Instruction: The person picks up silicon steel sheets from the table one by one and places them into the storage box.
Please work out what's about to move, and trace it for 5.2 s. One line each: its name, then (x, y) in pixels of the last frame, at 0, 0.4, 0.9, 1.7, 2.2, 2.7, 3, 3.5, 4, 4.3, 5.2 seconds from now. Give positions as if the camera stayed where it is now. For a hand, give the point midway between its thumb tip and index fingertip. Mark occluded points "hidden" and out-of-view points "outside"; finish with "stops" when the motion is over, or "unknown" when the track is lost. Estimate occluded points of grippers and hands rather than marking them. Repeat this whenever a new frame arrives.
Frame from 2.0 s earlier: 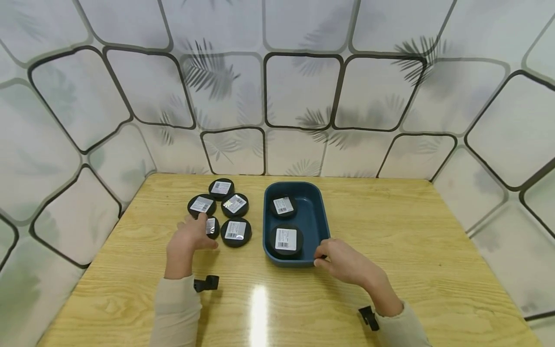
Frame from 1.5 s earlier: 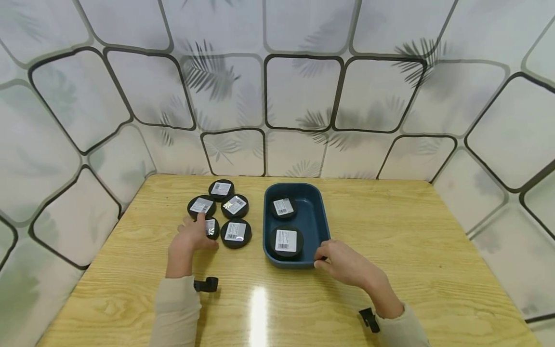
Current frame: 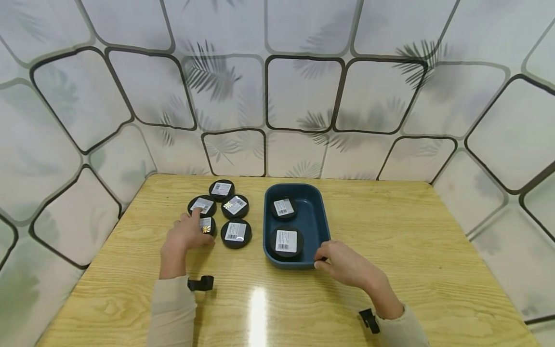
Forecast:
round black pack of steel sheets with white label: (204, 227) (202, 223) (206, 219) (229, 211) (256, 205) (268, 207) (275, 205) (288, 206) stops
left hand: (208, 224) (206, 222) (210, 216) (234, 209) (259, 205) (272, 206) (279, 204) (291, 205) stops

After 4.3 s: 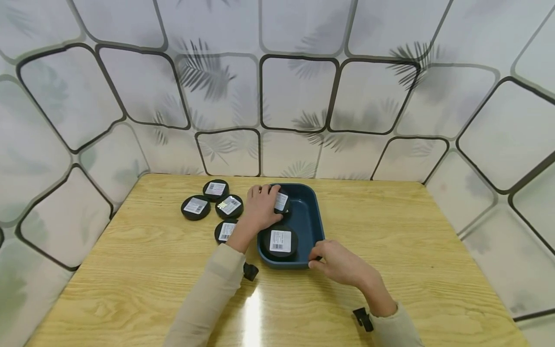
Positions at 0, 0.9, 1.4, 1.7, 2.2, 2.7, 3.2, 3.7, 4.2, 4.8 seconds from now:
left hand: (281, 201) (283, 203) (284, 203) (286, 202) (280, 200) (260, 200) (246, 206) (240, 218) (236, 223) (238, 230)

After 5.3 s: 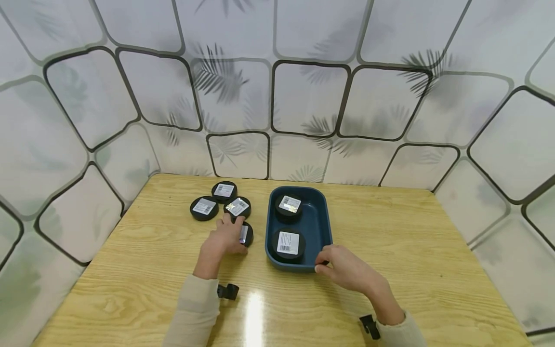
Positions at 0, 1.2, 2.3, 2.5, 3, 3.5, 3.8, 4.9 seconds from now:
round black pack of steel sheets with white label: (238, 233) (239, 226) (232, 221) (231, 220) (234, 220) (238, 220) (240, 220) (246, 223)
left hand: (246, 233) (244, 225) (237, 218) (237, 217) (239, 217) (242, 216) (245, 218) (251, 221)

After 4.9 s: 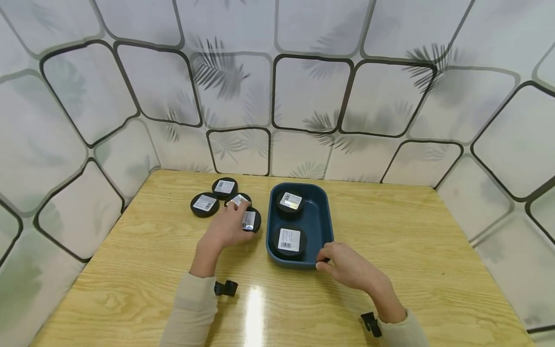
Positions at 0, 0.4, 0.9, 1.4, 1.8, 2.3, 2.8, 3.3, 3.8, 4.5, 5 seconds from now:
round black pack of steel sheets with white label: (247, 221) (249, 220) (253, 221) (254, 221) (252, 218) (252, 213) (255, 212) (258, 212) (263, 213) (272, 203) (273, 194)
left hand: (252, 218) (254, 219) (256, 220) (257, 219) (257, 215) (257, 211) (260, 210) (262, 210) (267, 211) (276, 202) (278, 194)

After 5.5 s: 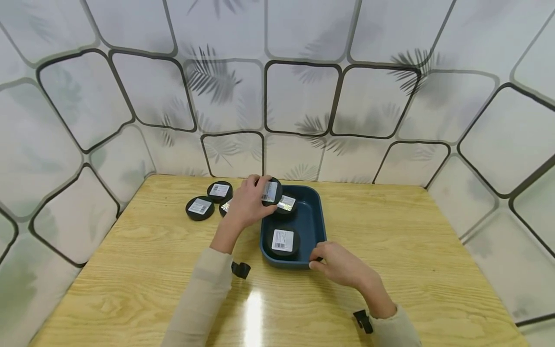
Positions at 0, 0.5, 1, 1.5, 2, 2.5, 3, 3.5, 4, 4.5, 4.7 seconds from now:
round black pack of steel sheets with white label: (269, 192) (272, 188) (283, 192) (286, 197) stops
left hand: (273, 190) (277, 187) (286, 192) (289, 198) (290, 200) (290, 201) (285, 200) (268, 199) (252, 202) (244, 199) (243, 199)

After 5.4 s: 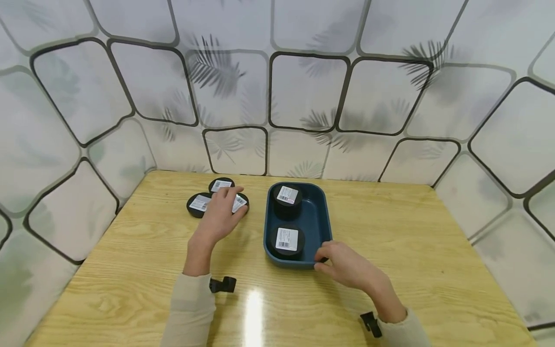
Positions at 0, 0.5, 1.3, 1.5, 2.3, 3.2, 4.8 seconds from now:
left hand: (244, 198) (245, 198) (246, 201) (246, 202) (249, 209) (241, 205) (239, 204)

